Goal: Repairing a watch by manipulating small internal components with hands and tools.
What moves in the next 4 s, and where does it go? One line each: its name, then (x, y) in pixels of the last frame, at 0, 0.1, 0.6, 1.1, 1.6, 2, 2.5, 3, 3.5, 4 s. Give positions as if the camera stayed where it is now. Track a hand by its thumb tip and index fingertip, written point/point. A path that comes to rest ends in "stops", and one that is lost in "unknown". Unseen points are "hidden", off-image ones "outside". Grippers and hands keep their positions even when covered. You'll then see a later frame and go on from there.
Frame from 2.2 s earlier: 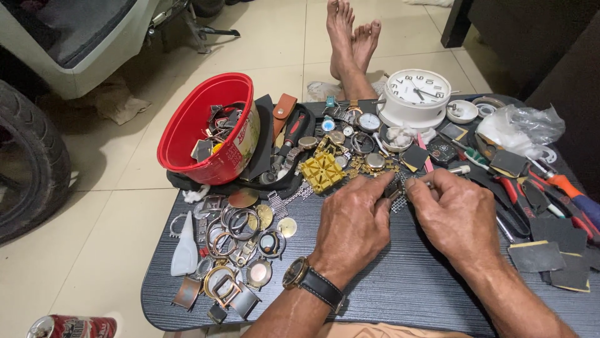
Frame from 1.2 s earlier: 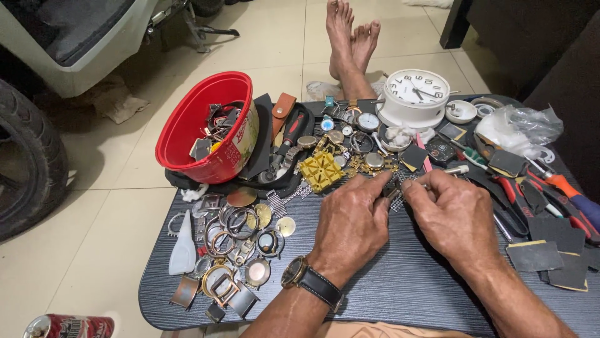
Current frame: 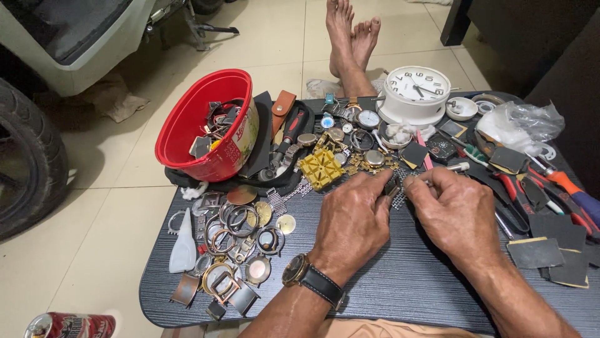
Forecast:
right hand: (413, 184)/(417, 191) (412, 184)/(417, 193) (409, 189)/(414, 196) (407, 186)/(412, 195) (410, 186)/(415, 192) (412, 183)/(417, 191) (430, 170)/(426, 181) (423, 186)/(414, 174) (410, 193)/(408, 185) (405, 196)/(407, 194)

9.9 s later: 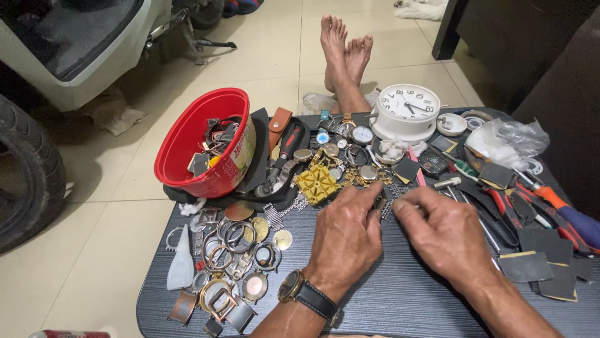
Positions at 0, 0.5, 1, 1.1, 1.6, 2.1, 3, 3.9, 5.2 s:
left hand: (372, 215)/(381, 183) (373, 217)/(379, 184) (374, 215)/(381, 184) (373, 216)/(381, 186) (374, 216)/(381, 186) (373, 217)/(382, 186) (373, 217)/(380, 185) (368, 210)/(381, 181) (378, 206)/(372, 199)
right hand: (401, 209)/(400, 211) (399, 212)/(397, 214) (400, 212)/(399, 213) (402, 206)/(402, 212) (402, 209)/(402, 215) (400, 208)/(399, 212) (399, 211)/(398, 216) (419, 201)/(412, 186) (403, 212)/(399, 199)

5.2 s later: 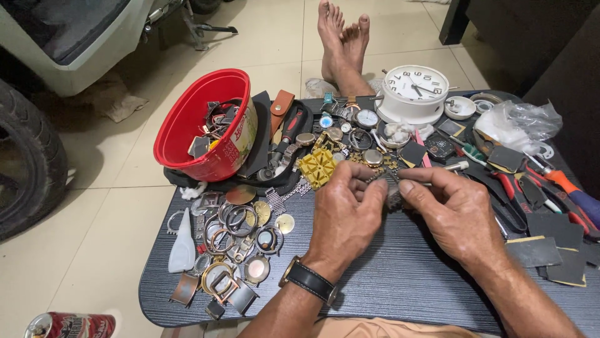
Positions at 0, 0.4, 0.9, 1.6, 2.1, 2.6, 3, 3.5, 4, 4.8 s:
square metal watch case with link band: (390, 189) (385, 195) (389, 192) (409, 174) (404, 175) (432, 151) (442, 144) (446, 145) (441, 147) (439, 146)
thin metal tool: (421, 184) (411, 189) (413, 184) (441, 172) (436, 172) (467, 153) (474, 139) (478, 138) (469, 142) (470, 140)
left hand: (381, 186)/(374, 180) (375, 180)/(373, 185) (379, 184)/(382, 180) (331, 181)/(325, 182) (284, 228)/(282, 211) (288, 223)/(285, 218) (281, 226)/(282, 211) (280, 232)/(284, 210) (282, 228)/(281, 212) (277, 225)/(280, 209)
right hand: (406, 193)/(402, 181) (393, 200)/(394, 188) (399, 196)/(399, 183) (423, 177)/(426, 167) (418, 180)/(422, 168) (447, 155)/(458, 145) (457, 142)/(466, 134) (465, 143)/(479, 131) (446, 154)/(474, 135) (444, 148)/(461, 131)

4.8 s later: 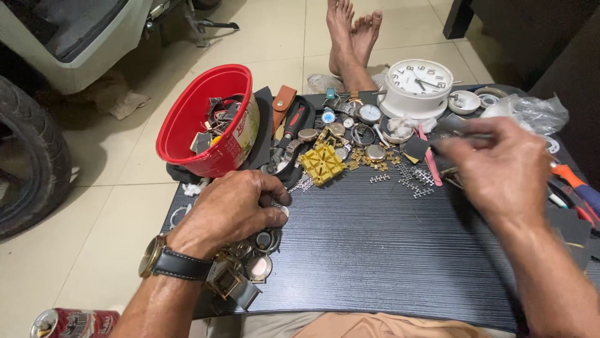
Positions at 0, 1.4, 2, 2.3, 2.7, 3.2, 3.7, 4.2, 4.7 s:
square metal watch case with link band: (444, 144) (279, 265) (260, 251) (280, 234) (283, 233) (283, 233) (292, 227) (318, 208) (316, 209)
thin metal tool: (476, 137) (300, 248) (280, 237) (302, 222) (305, 221) (305, 221) (314, 215) (341, 200) (340, 201)
left hand: (281, 222)/(284, 206) (276, 225)/(274, 206) (279, 217)/(284, 201) (272, 222)/(287, 197) (277, 222)/(286, 203) (271, 217)/(280, 202) (277, 215)/(290, 211) (284, 226)/(286, 207) (285, 236)/(281, 212)
right hand: (450, 146)/(468, 128) (289, 279)/(284, 265) (274, 258)/(267, 251) (292, 245)/(288, 233) (293, 247)/(290, 234) (292, 247)/(291, 233) (301, 239)/(299, 225) (323, 218)/(321, 204) (320, 220)/(320, 206)

